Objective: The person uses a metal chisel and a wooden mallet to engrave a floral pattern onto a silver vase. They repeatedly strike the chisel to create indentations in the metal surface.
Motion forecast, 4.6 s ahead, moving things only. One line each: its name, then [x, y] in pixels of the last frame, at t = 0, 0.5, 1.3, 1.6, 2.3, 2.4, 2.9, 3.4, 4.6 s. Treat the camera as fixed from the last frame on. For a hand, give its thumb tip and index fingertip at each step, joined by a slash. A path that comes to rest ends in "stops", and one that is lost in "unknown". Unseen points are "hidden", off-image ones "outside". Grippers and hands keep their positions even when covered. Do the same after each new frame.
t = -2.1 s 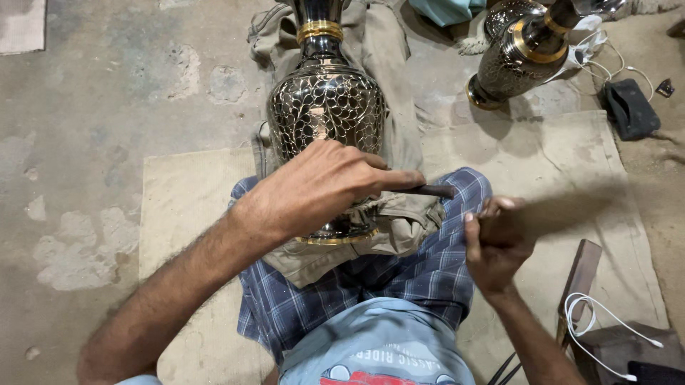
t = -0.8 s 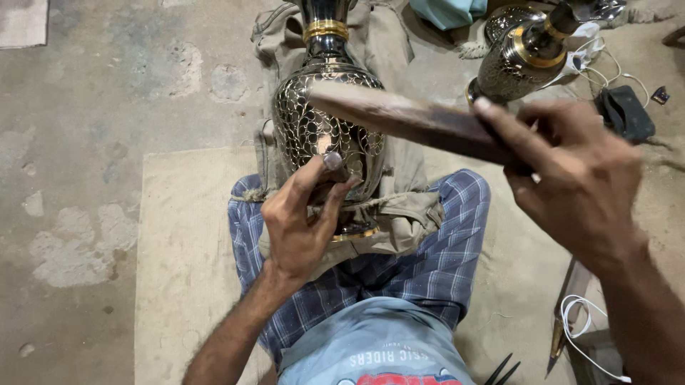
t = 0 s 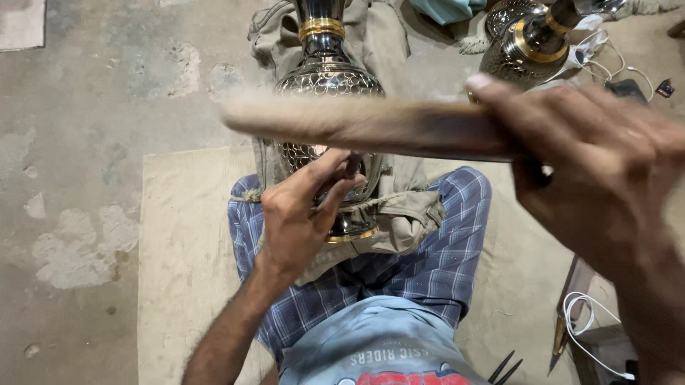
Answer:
dark metal chisel: [350, 169] [388, 162] [411, 179] [414, 195] [414, 218] [416, 218] [222, 75] [245, 97] [408, 184]
wooden mallet stick: [385, 126] [466, 132] [540, 191] [562, 228] [486, 250] [490, 250] [442, 122] [426, 96] [476, 150]
left hand: [350, 183]/[344, 151] [364, 187]/[382, 152] [367, 189]/[402, 171] [371, 191]/[410, 184] [373, 197]/[417, 199] [366, 194]/[421, 197] [269, 94]/[212, 56] [262, 105]/[233, 86] [367, 186]/[413, 173]
right hand: [493, 134]/[478, 86] [504, 169]/[528, 132] [483, 207]/[508, 187] [466, 224]/[485, 213] [456, 235]/[471, 227] [450, 234]/[465, 223] [428, 188]/[417, 130] [421, 166]/[409, 110] [478, 207]/[501, 171]

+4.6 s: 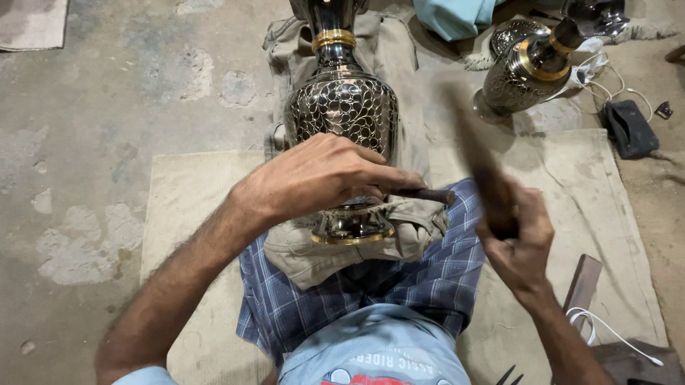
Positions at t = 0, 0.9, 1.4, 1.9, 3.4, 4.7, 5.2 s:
dark metal chisel: [413, 192] [397, 173] [362, 170] [325, 176] [335, 184] [402, 192] [411, 194]
wooden mallet stick: [479, 163] [460, 150] [417, 136] [397, 114] [333, 135] [465, 192] [478, 178]
left hand: [373, 192]/[419, 181] [366, 184]/[394, 165] [360, 183]/[360, 157] [345, 184]/[318, 163] [353, 188]/[345, 170] [369, 194]/[409, 187] [359, 180]/[413, 180]
right hand: [480, 218]/[504, 184] [507, 202]/[531, 170] [517, 170]/[505, 116] [503, 145]/[461, 89] [485, 149]/[463, 74] [489, 214]/[510, 194] [490, 214]/[507, 187]

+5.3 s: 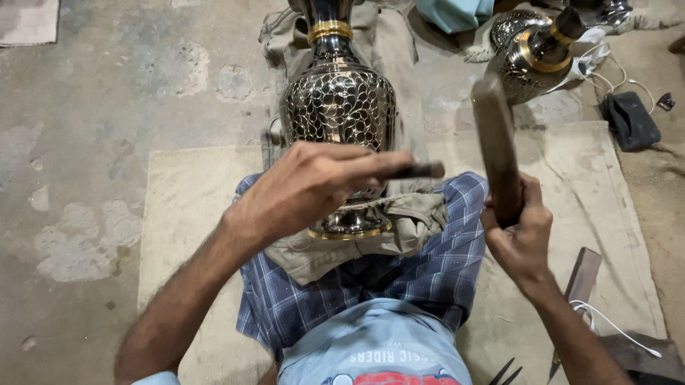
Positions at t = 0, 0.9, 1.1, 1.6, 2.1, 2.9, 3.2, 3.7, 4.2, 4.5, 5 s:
dark metal chisel: [405, 172] [417, 176] [401, 161] [370, 148] [344, 156] [363, 155] [385, 154] [398, 161] [412, 181] [411, 177] [421, 187]
wooden mallet stick: [498, 150] [489, 168] [472, 156] [485, 107] [435, 98] [434, 59] [436, 119] [450, 137] [468, 167] [477, 159] [548, 190]
left hand: [368, 176]/[404, 159] [379, 178]/[411, 167] [371, 178]/[397, 150] [361, 175]/[360, 136] [354, 176]/[336, 141] [364, 176]/[356, 143] [370, 178]/[379, 144] [372, 181]/[401, 148] [366, 182]/[411, 171] [373, 178]/[412, 165] [374, 175]/[422, 174]
right hand: [487, 206]/[506, 174] [496, 207]/[525, 184] [502, 186]/[532, 154] [545, 143]/[527, 76] [536, 140]/[499, 76] [516, 129]/[491, 58] [515, 141]/[509, 102] [502, 162]/[518, 133] [497, 186]/[512, 163] [494, 196]/[511, 165] [477, 212]/[513, 185]

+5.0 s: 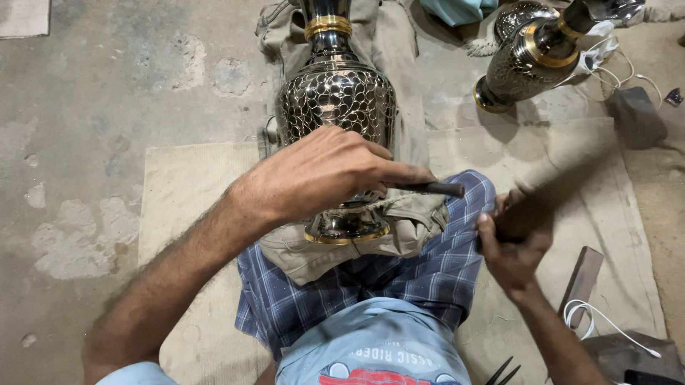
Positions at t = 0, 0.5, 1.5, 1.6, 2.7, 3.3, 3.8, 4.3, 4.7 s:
dark metal chisel: [422, 187] [429, 176] [383, 133] [384, 135] [345, 143] [334, 152] [351, 144] [381, 138] [389, 147]
wooden mallet stick: [551, 190] [451, 169] [626, 94] [637, 87] [455, 40] [428, 35] [384, 48] [516, 69] [575, 65]
left hand: [373, 174]/[422, 173] [390, 170]/[424, 162] [368, 161]/[381, 117] [369, 165]/[381, 121] [356, 169]/[340, 132] [354, 167]/[325, 135] [359, 171]/[343, 133] [368, 172]/[373, 129] [372, 174]/[385, 132]
right hand: [478, 211]/[516, 184] [465, 227]/[486, 181] [554, 154]/[599, 126] [560, 143]/[587, 132] [534, 106]/[487, 48] [528, 113]/[508, 35] [518, 103]/[468, 38] [516, 122]/[512, 72] [525, 122]/[551, 76]

